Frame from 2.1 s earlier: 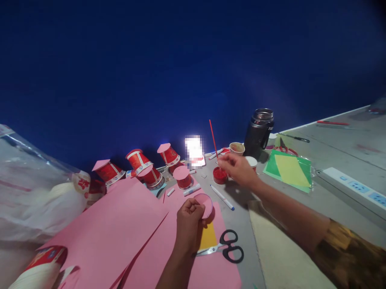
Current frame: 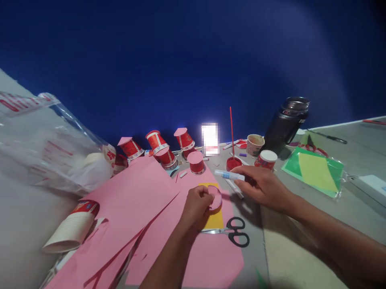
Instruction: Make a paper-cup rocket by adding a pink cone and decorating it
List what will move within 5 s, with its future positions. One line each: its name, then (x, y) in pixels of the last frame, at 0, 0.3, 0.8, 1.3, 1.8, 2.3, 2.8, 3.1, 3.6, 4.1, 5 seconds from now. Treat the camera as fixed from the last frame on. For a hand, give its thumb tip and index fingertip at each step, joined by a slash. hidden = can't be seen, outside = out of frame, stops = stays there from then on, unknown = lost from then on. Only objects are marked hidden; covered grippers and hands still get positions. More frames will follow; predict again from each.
pink paper circle (cone): (214, 198) (213, 203) (213, 204) (212, 206) (209, 208) (210, 207) (212, 205) (213, 205) hidden hidden hidden
white and blue glue stick: (229, 175) (234, 183) (223, 185) (220, 194) (213, 194) (213, 190) (218, 183) (213, 187) (203, 193) stops
left hand: (214, 197)/(208, 200) (210, 207)/(211, 196) (209, 207)/(207, 197) (208, 207)/(210, 203) (209, 207)/(205, 192) (209, 207)/(206, 195) (208, 206)/(207, 197) (209, 207)/(208, 198) (208, 197)/(202, 193) (207, 198)/(202, 197) (206, 200)/(200, 197)
right hand: (235, 178)/(229, 177) (237, 182)/(234, 181) (223, 188)/(221, 185) (221, 196)/(219, 192) (212, 199)/(210, 196) (213, 195)/(214, 193) (220, 174)/(221, 180) (217, 181)/(218, 184) (211, 199)/(213, 193) (210, 193)/(217, 208) (212, 192)/(217, 216)

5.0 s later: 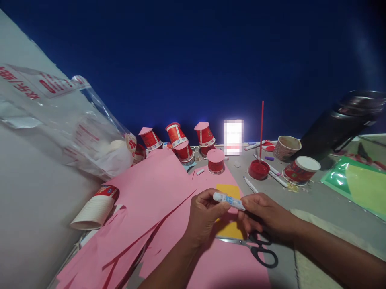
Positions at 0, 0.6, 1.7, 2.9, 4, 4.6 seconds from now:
white and blue glue stick: (229, 201) (229, 200) (242, 197) (241, 193) (231, 184) (231, 182)
left hand: (231, 204)/(222, 200) (231, 205)/(223, 200) (219, 212)/(227, 193) (234, 210)/(233, 212) (228, 208)/(231, 205) (228, 208)/(231, 206)
right hand: (239, 198)/(241, 224) (237, 214)/(238, 207) (241, 201)/(241, 198) (237, 196)/(239, 193) (230, 187)/(228, 188) (230, 185)/(230, 186)

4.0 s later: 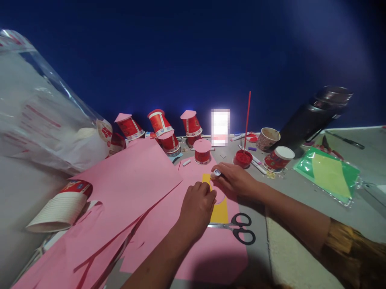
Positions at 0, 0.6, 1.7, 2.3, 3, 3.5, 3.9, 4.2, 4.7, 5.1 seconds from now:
pink paper circle (cone): (218, 192) (217, 191) (217, 191) (218, 193) (218, 191) (218, 191) (215, 190) (212, 185) (215, 190) (215, 193)
white and blue glue stick: (217, 173) (217, 172) (226, 169) (218, 179) (222, 177) (226, 171) (223, 163) (232, 160) (228, 172) (227, 176)
left hand: (213, 196)/(216, 194) (213, 197)/(216, 195) (211, 199)/(211, 193) (214, 198)/(216, 193) (213, 198)/(216, 193) (213, 198)/(216, 194) (206, 190)/(209, 192) (207, 185)/(206, 189) (211, 189)/(207, 192) (213, 189)/(204, 194)
right hand: (215, 177)/(214, 177) (216, 175)/(215, 176) (224, 173)/(223, 169) (215, 182)/(215, 180) (219, 180)/(219, 178) (221, 175)/(221, 172) (224, 166)/(225, 165) (221, 170)/(229, 171) (217, 183)/(226, 185) (218, 188)/(226, 188)

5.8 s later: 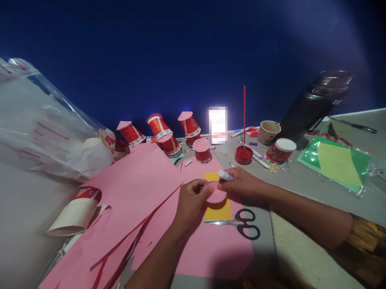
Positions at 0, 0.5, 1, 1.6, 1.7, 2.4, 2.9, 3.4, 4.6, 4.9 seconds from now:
pink paper circle (cone): (217, 193) (217, 194) (218, 196) (219, 202) (221, 203) (222, 201) (215, 195) (215, 193) (205, 184) (202, 182)
white and blue glue stick: (226, 176) (225, 178) (225, 178) (225, 179) (225, 181) (226, 180) (225, 180) (224, 178) (222, 162) (231, 152)
left hand: (215, 188)/(212, 186) (217, 189)/(212, 196) (216, 190)/(212, 197) (218, 192)/(212, 201) (219, 194)/(214, 202) (220, 193)/(215, 203) (214, 188)/(212, 195) (212, 185)/(211, 199) unknown
right hand: (220, 188)/(225, 188) (221, 191)/(227, 189) (223, 190)/(227, 189) (222, 190)/(224, 191) (223, 192)/(224, 193) (222, 190)/(223, 191) (220, 188)/(226, 189) (221, 186)/(224, 187) (216, 166)/(221, 174) (224, 161)/(223, 162)

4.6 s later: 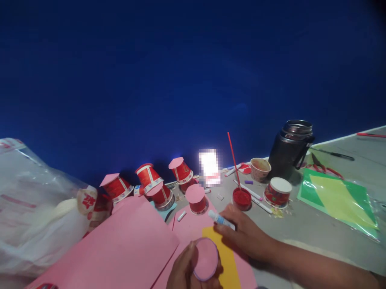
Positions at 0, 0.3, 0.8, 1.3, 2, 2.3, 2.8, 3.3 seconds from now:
pink paper circle (cone): (205, 251) (202, 248) (203, 247) (203, 249) (205, 251) (207, 254) (209, 257) (210, 259)
white and blue glue stick: (221, 220) (229, 203) (228, 216) (224, 216) (224, 216) (226, 215) (218, 248) (218, 253)
right hand: (216, 224)/(223, 233) (224, 213)/(223, 213) (225, 224)/(230, 224) (226, 233)/(226, 204) (234, 204)/(236, 202) (227, 222)/(230, 222) (217, 257)/(221, 256) (216, 259)/(221, 254)

